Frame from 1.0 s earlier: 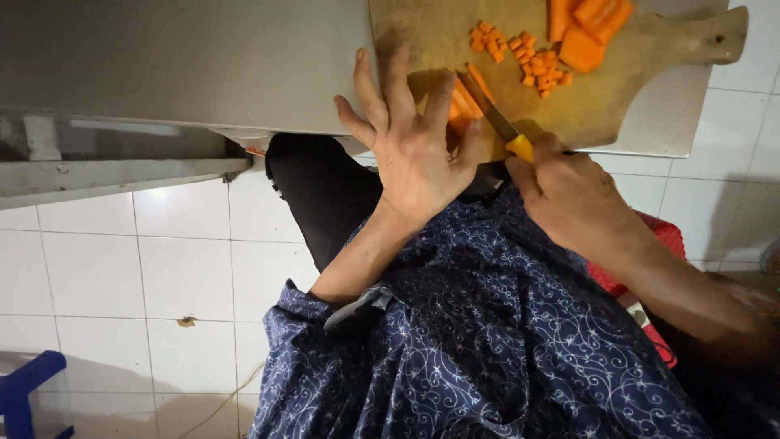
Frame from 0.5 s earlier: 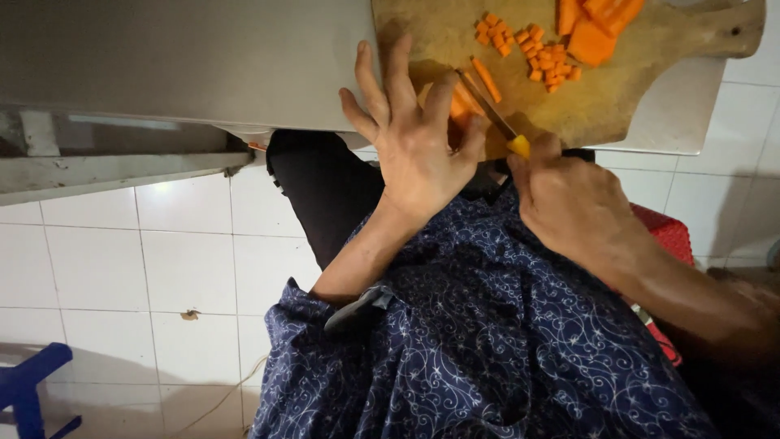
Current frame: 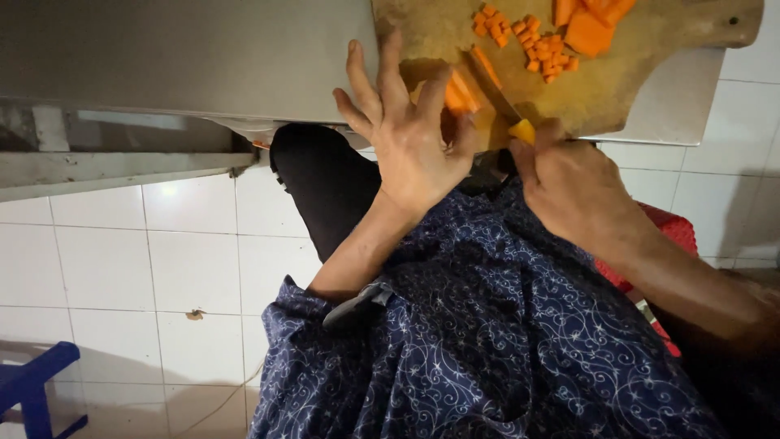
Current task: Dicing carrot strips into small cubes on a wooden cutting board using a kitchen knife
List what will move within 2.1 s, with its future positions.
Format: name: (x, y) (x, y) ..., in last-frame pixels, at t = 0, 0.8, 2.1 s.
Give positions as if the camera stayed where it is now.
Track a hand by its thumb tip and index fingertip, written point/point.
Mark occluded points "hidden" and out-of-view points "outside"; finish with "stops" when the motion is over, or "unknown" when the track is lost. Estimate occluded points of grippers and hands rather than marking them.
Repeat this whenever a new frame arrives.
yellow-handled knife: (502, 101) (482, 94) (493, 101)
right hand: (511, 146)/(536, 143) (498, 140)/(501, 124) (504, 152)/(530, 150)

